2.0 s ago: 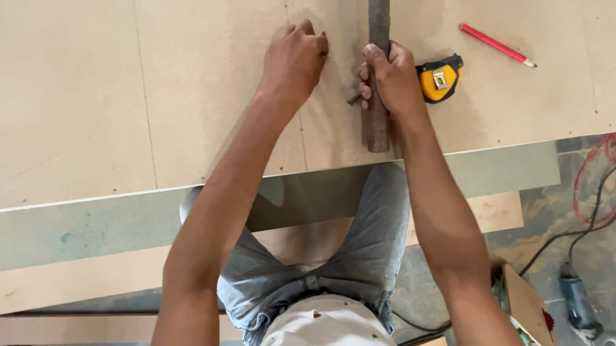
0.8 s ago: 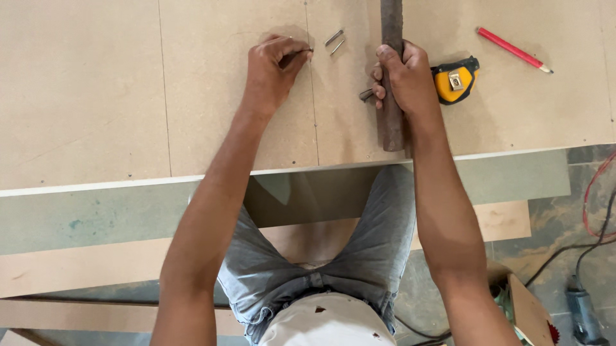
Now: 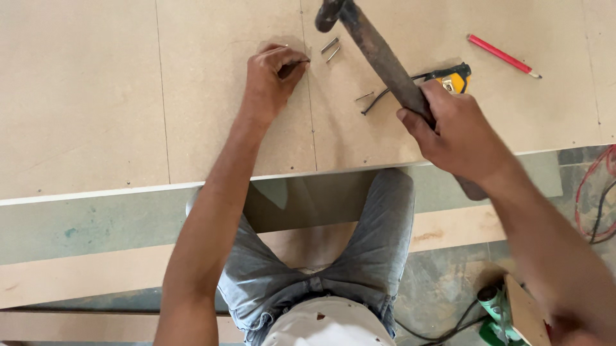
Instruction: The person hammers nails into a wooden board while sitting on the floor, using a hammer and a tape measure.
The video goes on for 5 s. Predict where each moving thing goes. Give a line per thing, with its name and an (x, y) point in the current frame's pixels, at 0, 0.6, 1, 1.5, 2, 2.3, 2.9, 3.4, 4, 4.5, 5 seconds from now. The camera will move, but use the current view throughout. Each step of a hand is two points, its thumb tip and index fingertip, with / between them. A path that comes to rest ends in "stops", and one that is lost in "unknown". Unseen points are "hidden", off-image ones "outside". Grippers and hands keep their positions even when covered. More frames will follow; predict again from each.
ball-peen hammer with wooden handle: (390, 72) (396, 69) (373, 86) (376, 83) (396, 55) (370, 65) (421, 31) (361, 92) (398, 66) (350, 100) (361, 78)
left hand: (306, 64)/(305, 58) (304, 65)/(304, 59) (304, 65)/(305, 57) (302, 65)/(303, 59) (297, 66)/(299, 59) (291, 82)/(294, 69) (291, 89)/(289, 70) (288, 92)/(288, 73) (290, 96)/(288, 77) (292, 106)/(293, 85) (292, 107)/(293, 85)
right hand: (398, 113)/(419, 108) (397, 108)/(413, 102) (384, 122)/(395, 117) (384, 115)/(401, 105) (392, 81)/(410, 82) (395, 122)/(413, 112) (418, 117)/(434, 104) (387, 148)/(404, 135) (392, 145)/(414, 113) (375, 158)/(373, 112) (385, 157)/(395, 112)

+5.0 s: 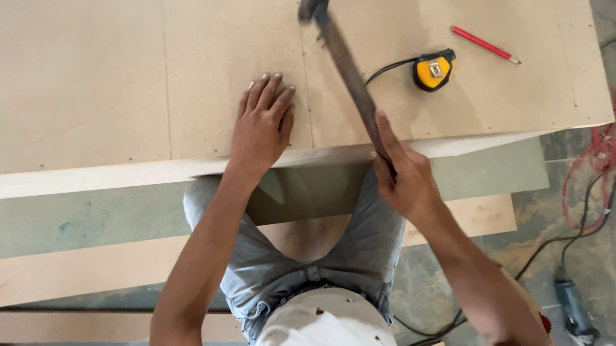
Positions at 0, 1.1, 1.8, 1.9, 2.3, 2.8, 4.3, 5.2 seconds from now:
ball-peen hammer with wooden handle: (354, 82) (383, 81) (393, 51) (398, 45) (410, 34) (426, 79) (313, 142) (321, 133)
small steel nail: (356, 88) (356, 88) (356, 88) (367, 76) (287, 60) (208, 111) (237, 116) (238, 113)
left hand: (290, 109)/(290, 88) (289, 110)/(291, 91) (329, 88)/(332, 73) (344, 74)/(343, 68) (262, 70)/(272, 56) (231, 111)/(230, 108) (245, 118)/(246, 112) (242, 117)/(244, 111)
right hand: (377, 156)/(386, 113) (382, 151)/(408, 116) (374, 73)/(379, 67) (376, 70)/(381, 69) (387, 68)/(396, 65) (410, 96)/(415, 92) (337, 188)/(348, 175) (331, 188)/(345, 176)

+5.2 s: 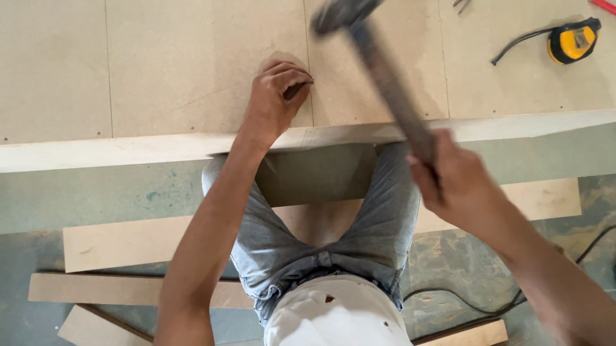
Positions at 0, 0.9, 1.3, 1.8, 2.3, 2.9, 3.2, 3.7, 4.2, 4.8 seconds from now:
ball-peen hammer with wooden handle: (397, 101) (375, 111) (365, 118) (408, 95) (376, 105) (396, 109) (382, 113) (401, 98) (502, 54) (465, 30)
small steel nail: (311, 83) (309, 84) (301, 94) stops
small steel nail: outside outside outside outside outside hidden hidden hidden (446, 19) outside
left hand: (307, 87)/(310, 81) (305, 87)/(306, 81) (282, 89)/(285, 84) (324, 170)/(323, 163) (328, 173)/(324, 168) (329, 172)/(325, 165) (329, 171)/(326, 165) (338, 174)/(336, 164) (434, 14)/(435, 8) outside
right hand: (406, 161)/(423, 148) (397, 166)/(409, 149) (390, 167)/(405, 152) (406, 158)/(424, 148) (381, 164)/(393, 151) (393, 172)/(407, 159) (389, 178)/(407, 161) (392, 160)/(406, 147) (473, 73)/(463, 79) (444, 48)/(441, 56)

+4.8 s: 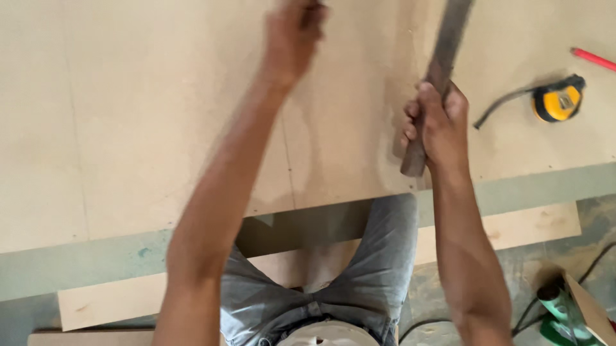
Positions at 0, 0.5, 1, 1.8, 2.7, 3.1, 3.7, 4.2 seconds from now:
ball-peen hammer with wooden handle: (441, 65) (350, 44) (350, 48) (354, 49) (355, 8) (350, 12) (349, 13) outside
small steel nail: (322, 10) (270, 6) (268, 9) (271, 13) outside (268, 2) (273, 4) outside
left hand: (318, 8)/(320, 7) (275, 20)/(275, 15) (277, 21)/(275, 17) (277, 22)/(276, 19) (271, 11)/(269, 1) (269, 13)/(266, 5) (273, 14)/(272, 5) (287, 86)/(292, 65)
right hand: (423, 83)/(421, 89) (339, 75)/(341, 83) (340, 75)/(341, 82) (343, 79)/(348, 84) (369, 66)/(388, 61) (366, 70)/(380, 67) (364, 58)/(380, 56) (353, 17)/(370, 16)

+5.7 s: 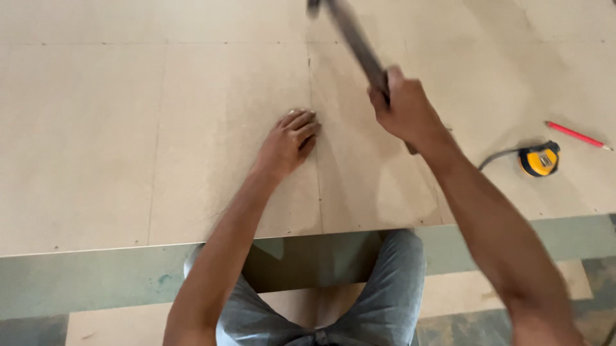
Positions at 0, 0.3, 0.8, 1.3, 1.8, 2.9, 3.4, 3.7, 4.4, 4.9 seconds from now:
ball-peen hammer with wooden handle: (366, 60) (361, 71) (354, 92) (365, 73) (357, 93) (365, 93) (371, 110) (360, 119) (378, 109) (374, 111)
small steel nail: (443, 139) (443, 139) (443, 139) (443, 139) (443, 139) (443, 139) (443, 139) (399, 125) (315, 99) (314, 98)
left hand: (313, 139)/(318, 125) (313, 137)/(318, 123) (312, 134)/(317, 121) (313, 137)/(318, 123) (314, 140)/(319, 125) (311, 141)/(316, 127) (443, 117)/(448, 109) (433, 132)/(441, 127) (310, 98)/(310, 95) (310, 97)/(310, 95)
right hand: (366, 92)/(378, 88) (363, 102)/(375, 99) (361, 112)/(373, 104) (364, 99)/(378, 94) (364, 120)/(378, 115) (368, 110)/(383, 104) (366, 120)/(367, 127) (360, 118)/(362, 124) (364, 124)/(367, 130) (362, 126)/(365, 132)

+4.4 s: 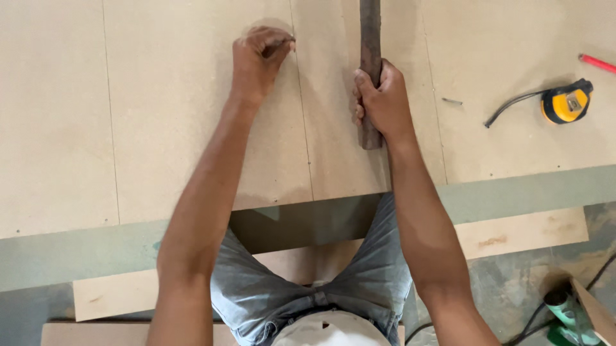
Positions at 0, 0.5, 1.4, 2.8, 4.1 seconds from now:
ball-peen hammer with wooden handle: (371, 48) (366, 52) (370, 69) (380, 64) (390, 61)
left hand: (291, 41)/(290, 39) (291, 41)/(290, 38) (291, 55)/(290, 48) (293, 53)/(293, 50) (288, 52)/(288, 47)
right hand: (355, 69)/(358, 76) (353, 71)/(356, 79) (376, 108)/(388, 105) (385, 107)/(404, 100) (392, 90)/(411, 79)

